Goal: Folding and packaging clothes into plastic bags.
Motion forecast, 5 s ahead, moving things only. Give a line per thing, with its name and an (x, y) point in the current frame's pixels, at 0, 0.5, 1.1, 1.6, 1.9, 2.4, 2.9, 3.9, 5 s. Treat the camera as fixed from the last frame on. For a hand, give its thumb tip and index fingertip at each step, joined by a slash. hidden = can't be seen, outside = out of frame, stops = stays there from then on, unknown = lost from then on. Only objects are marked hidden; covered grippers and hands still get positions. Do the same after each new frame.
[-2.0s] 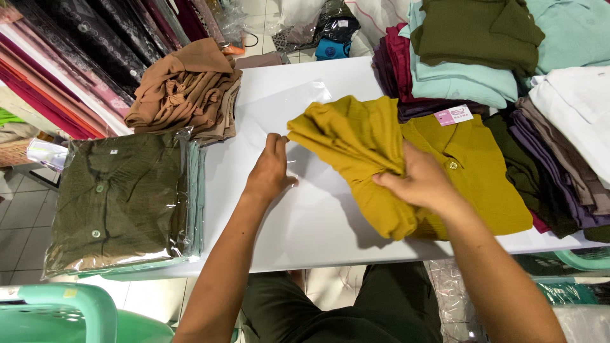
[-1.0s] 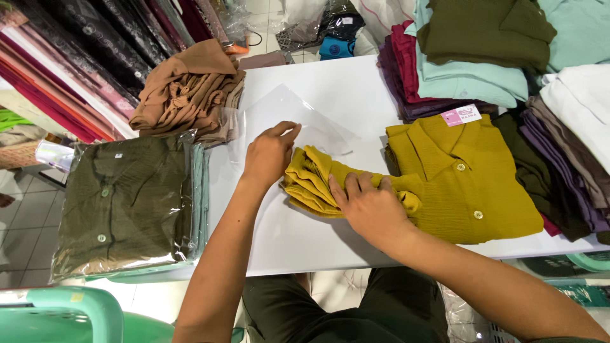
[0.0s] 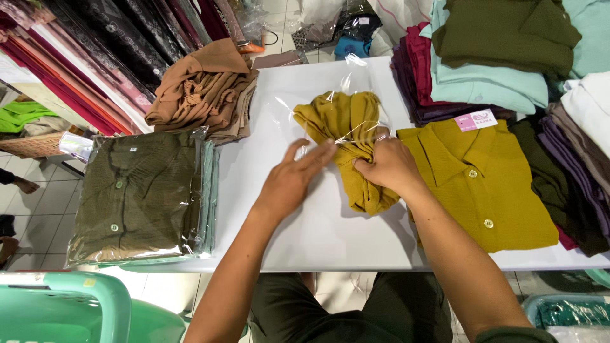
mustard yellow folded shirt: (351, 143) (341, 122) (337, 104) (333, 115) (319, 134) (327, 150) (324, 140) (326, 147) (332, 150)
clear plastic bag: (324, 110) (332, 112) (333, 104) (335, 122) (323, 142) (329, 154) stops
left hand: (309, 171)/(337, 152) (340, 190)/(362, 180) (318, 189)/(326, 181) (311, 199)/(297, 174) (269, 119)/(265, 127) (281, 144)/(286, 163) (308, 179)/(306, 181) (288, 166)/(290, 181) (308, 198)/(313, 198)
right hand: (352, 163)/(374, 140) (343, 152)/(364, 120) (341, 136)/(361, 103) (342, 138)/(365, 114) (324, 156)/(338, 125) (330, 162)/(347, 142) (325, 152)/(346, 133) (332, 171)/(332, 145) (296, 149)/(300, 134)

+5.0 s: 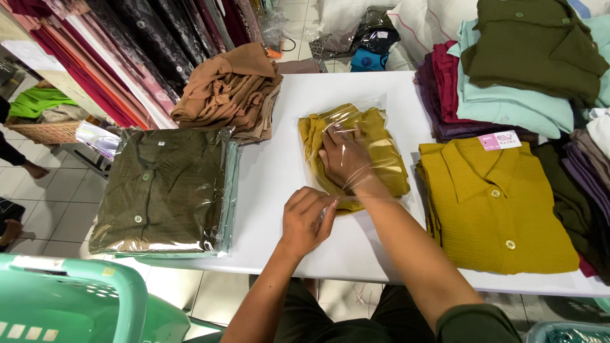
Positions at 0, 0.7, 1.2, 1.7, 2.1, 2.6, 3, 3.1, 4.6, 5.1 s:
left hand: (335, 202)/(340, 202) (289, 194)/(297, 185) (279, 148)/(288, 150) (278, 142)/(287, 146) (303, 146)/(299, 152) (291, 136)/(297, 144) (291, 136)/(296, 145) (291, 135)/(296, 145) (311, 143)/(306, 147) (299, 141)/(299, 140)
right hand: (320, 153)/(324, 139) (304, 155)/(305, 137) (304, 162)/(303, 142) (302, 171)/(299, 150) (305, 166)/(304, 155) (314, 167)/(320, 143) (313, 166)/(320, 145) (312, 166)/(313, 144) (337, 154)/(372, 128) (337, 178)/(349, 146)

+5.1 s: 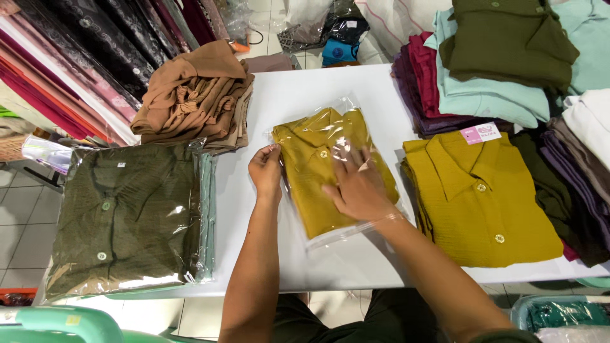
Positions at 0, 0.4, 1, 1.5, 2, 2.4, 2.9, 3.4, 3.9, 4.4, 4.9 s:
mustard yellow folded shirt: (334, 170) (329, 156) (330, 146) (322, 143) (322, 143) (320, 142) (324, 139) (305, 126) (337, 151) (332, 147) (325, 153)
clear plastic bag: (335, 172) (331, 159) (331, 148) (323, 148) (324, 148) (323, 148) (326, 144) (306, 129) (337, 156) (332, 152) (325, 156)
left hand: (278, 146)/(278, 146) (290, 160)/(278, 171) (301, 199)/(295, 199) (281, 186)/(282, 195) (291, 174)/(281, 181) (258, 169)/(256, 179) (236, 169)/(245, 179) (249, 168)/(255, 177) (287, 180)/(276, 169) (300, 187)/(284, 163) (292, 169)/(281, 152)
right hand: (322, 186)/(332, 150) (322, 185)/(338, 144) (321, 194)/(319, 153) (324, 199)/(315, 161) (332, 192)/(352, 146) (371, 208)/(385, 211) (277, 166)/(287, 164) (311, 97)/(308, 99) (381, 143)/(381, 145) (380, 149)/(382, 137) (379, 151)/(376, 133)

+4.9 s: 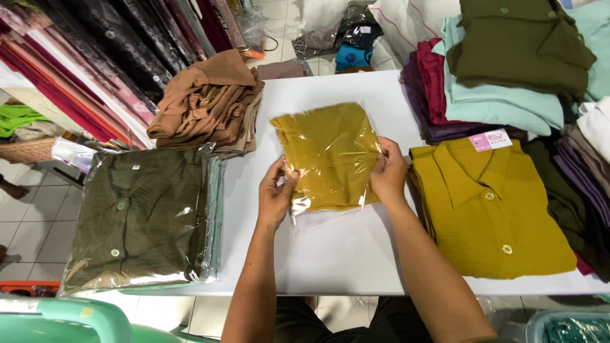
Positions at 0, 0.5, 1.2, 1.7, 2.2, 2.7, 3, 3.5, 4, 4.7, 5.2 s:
mustard yellow folded shirt: (329, 157) (325, 149) (322, 139) (320, 141) (322, 143) (320, 143) (321, 141) (320, 142) (322, 143) stops
clear plastic bag: (329, 160) (325, 154) (323, 144) (321, 147) (322, 149) (322, 147) (323, 146) (322, 147) (323, 149) stops
thin adhesive backing strip: hidden hidden hidden hidden hidden hidden (348, 204) (346, 205) (314, 216) (373, 210) (408, 205)
left hand: (294, 172)/(285, 156) (307, 202)/(308, 170) (305, 181)/(310, 173) (314, 204)/(309, 179) (283, 200)/(285, 208) (281, 210)/(282, 210) stops
right hand: (381, 156)/(379, 138) (357, 203)/(352, 161) (372, 174)/(372, 163) (365, 181)/(368, 186) (322, 171)/(314, 155) (305, 198)/(299, 165) (286, 216)/(286, 214) (287, 220)/(290, 219) (310, 223)/(311, 223) (396, 226)/(397, 228) (425, 201)/(420, 204)

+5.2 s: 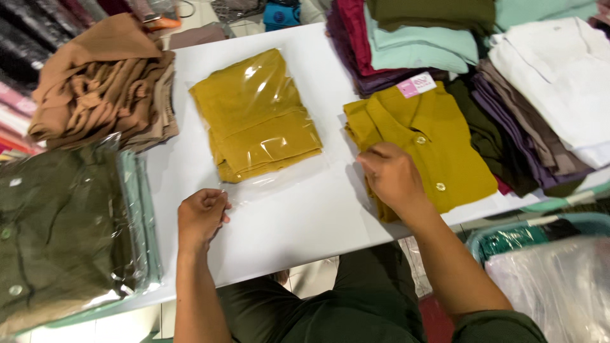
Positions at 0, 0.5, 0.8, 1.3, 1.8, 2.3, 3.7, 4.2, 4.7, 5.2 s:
mustard yellow folded shirt: (255, 116) (259, 116) (248, 121) (252, 117) (254, 116) (255, 123) (252, 126) (254, 124) (253, 127) (251, 149)
clear plastic bag: (258, 122) (260, 122) (249, 127) (254, 122) (256, 122) (255, 126) (252, 126) (254, 124) (253, 127) (251, 149)
thin adhesive backing strip: (351, 164) (482, 209) hidden hidden hidden hidden hidden hidden hidden hidden
left hand: (224, 197)/(224, 195) (227, 198)/(223, 195) (208, 196)/(205, 196) (207, 202)/(206, 188) (230, 197)/(232, 197) (218, 203)/(219, 203) (206, 175)/(203, 175) (203, 174)/(203, 175) (220, 174)/(216, 172) (214, 164)/(204, 165)
right hand: (364, 158)/(360, 162) (494, 205)/(505, 203) (538, 236)/(525, 232) (384, 167)/(379, 165) (332, 147)/(335, 155) (328, 156)/(329, 157) (312, 149)/(324, 134) (317, 145)/(317, 144) (305, 155)/(309, 155) (284, 162)/(299, 144)

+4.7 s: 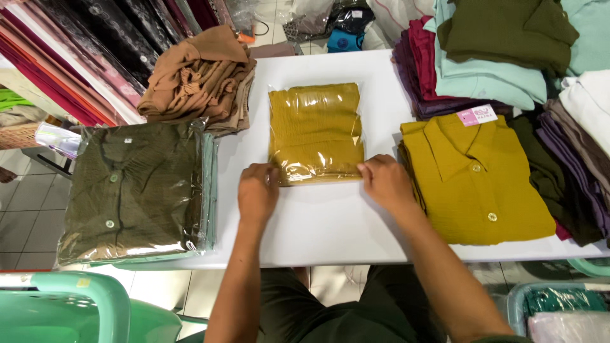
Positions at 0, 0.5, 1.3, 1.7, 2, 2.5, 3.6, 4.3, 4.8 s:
mustard yellow folded shirt: (315, 133) (312, 151) (310, 152) (312, 158) (319, 186) (292, 130) (257, 140) (132, 174) (135, 181)
clear plastic bag: (315, 133) (312, 151) (310, 152) (312, 158) (319, 186) (292, 130) (257, 140) (131, 174) (135, 181)
left hand: (278, 170)/(276, 168) (279, 159)/(270, 158) (296, 129)/(288, 114) (283, 130)/(278, 114) (252, 181)/(250, 197) (254, 159)/(233, 159) (223, 179)/(176, 171) (105, 201)/(47, 196) (163, 176)/(79, 156)
right hand: (359, 166)/(362, 166) (342, 167)/(357, 154) (308, 126)/(321, 108) (310, 136)/(324, 120) (326, 132)/(351, 122) (331, 96)/(338, 91) (289, 104)/(306, 94) (90, 125)/(64, 101) (100, 153)/(80, 130)

